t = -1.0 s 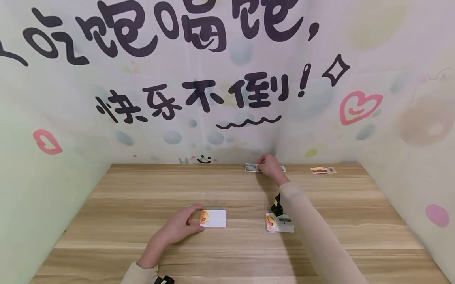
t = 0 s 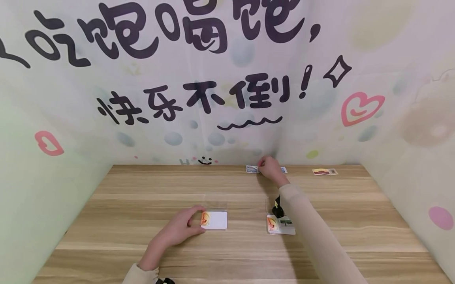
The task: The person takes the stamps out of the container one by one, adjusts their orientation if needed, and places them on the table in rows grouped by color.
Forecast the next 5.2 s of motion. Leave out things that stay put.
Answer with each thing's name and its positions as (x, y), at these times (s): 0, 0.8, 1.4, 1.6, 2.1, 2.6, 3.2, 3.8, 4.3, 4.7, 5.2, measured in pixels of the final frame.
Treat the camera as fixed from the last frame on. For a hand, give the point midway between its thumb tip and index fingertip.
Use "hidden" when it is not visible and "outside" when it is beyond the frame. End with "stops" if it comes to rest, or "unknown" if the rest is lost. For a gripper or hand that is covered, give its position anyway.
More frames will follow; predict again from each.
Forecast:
right hand: (259, 167) (258, 168) (257, 167) (257, 167) (257, 168) (257, 169) (255, 171) (253, 175) (249, 179) (245, 182) (239, 186)

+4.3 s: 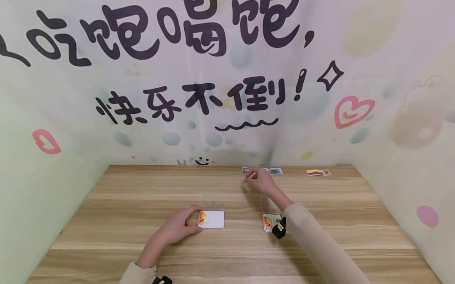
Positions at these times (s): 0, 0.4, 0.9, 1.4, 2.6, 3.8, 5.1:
right hand: (246, 179) (242, 181) (236, 186) (231, 192) (216, 207) (208, 214) (207, 218)

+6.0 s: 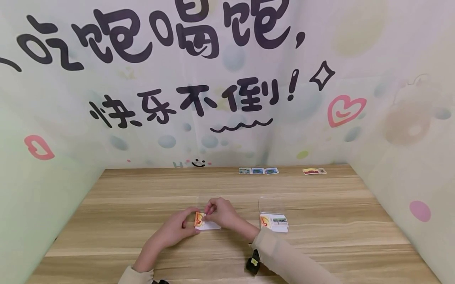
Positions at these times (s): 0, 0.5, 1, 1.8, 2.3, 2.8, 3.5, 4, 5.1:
orange and yellow stamp: (200, 220) (201, 219) (208, 218) (212, 216) (213, 211) (216, 208) (219, 207) (222, 205) (228, 204)
right hand: (204, 217) (205, 215) (207, 212) (211, 210) (215, 211) (219, 206) (222, 204) (225, 202) (231, 200)

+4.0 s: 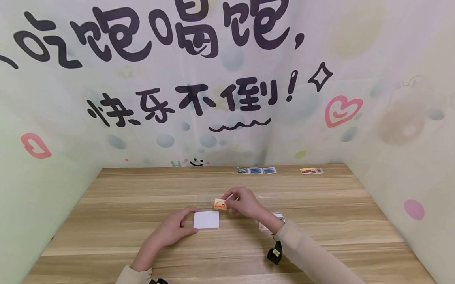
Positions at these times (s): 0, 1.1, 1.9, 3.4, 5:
orange and yellow stamp: (220, 204) (226, 203) (229, 201) (242, 193) (256, 188)
right hand: (223, 201) (229, 199) (232, 197) (245, 190) (259, 184)

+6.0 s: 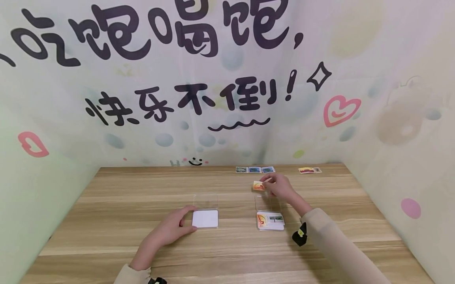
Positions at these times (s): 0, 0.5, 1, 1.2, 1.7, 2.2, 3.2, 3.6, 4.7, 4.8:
orange and yellow stamp: (258, 186) (260, 185) (262, 184) (262, 184) (265, 184) (266, 184) (269, 183) (272, 182) (275, 181) (275, 181)
right hand: (262, 183) (263, 182) (265, 182) (265, 181) (268, 181) (269, 181) (272, 180) (274, 179) (278, 179) (278, 179)

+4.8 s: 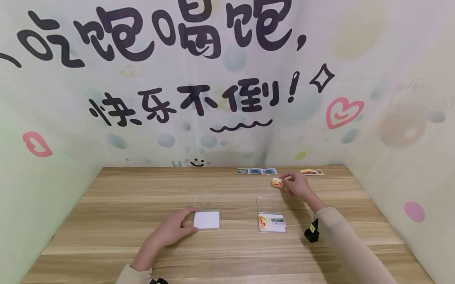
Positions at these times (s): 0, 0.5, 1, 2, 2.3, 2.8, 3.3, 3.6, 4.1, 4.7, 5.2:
orange and yellow stamp: (277, 183) (280, 183) (282, 182) (285, 181) (286, 181) (288, 180) (290, 180) (291, 179) (293, 177) (296, 176) (297, 175)
right hand: (280, 180) (283, 180) (285, 179) (289, 178) (289, 178) (291, 178) (294, 177) (295, 177) (297, 176) (300, 174) (301, 173)

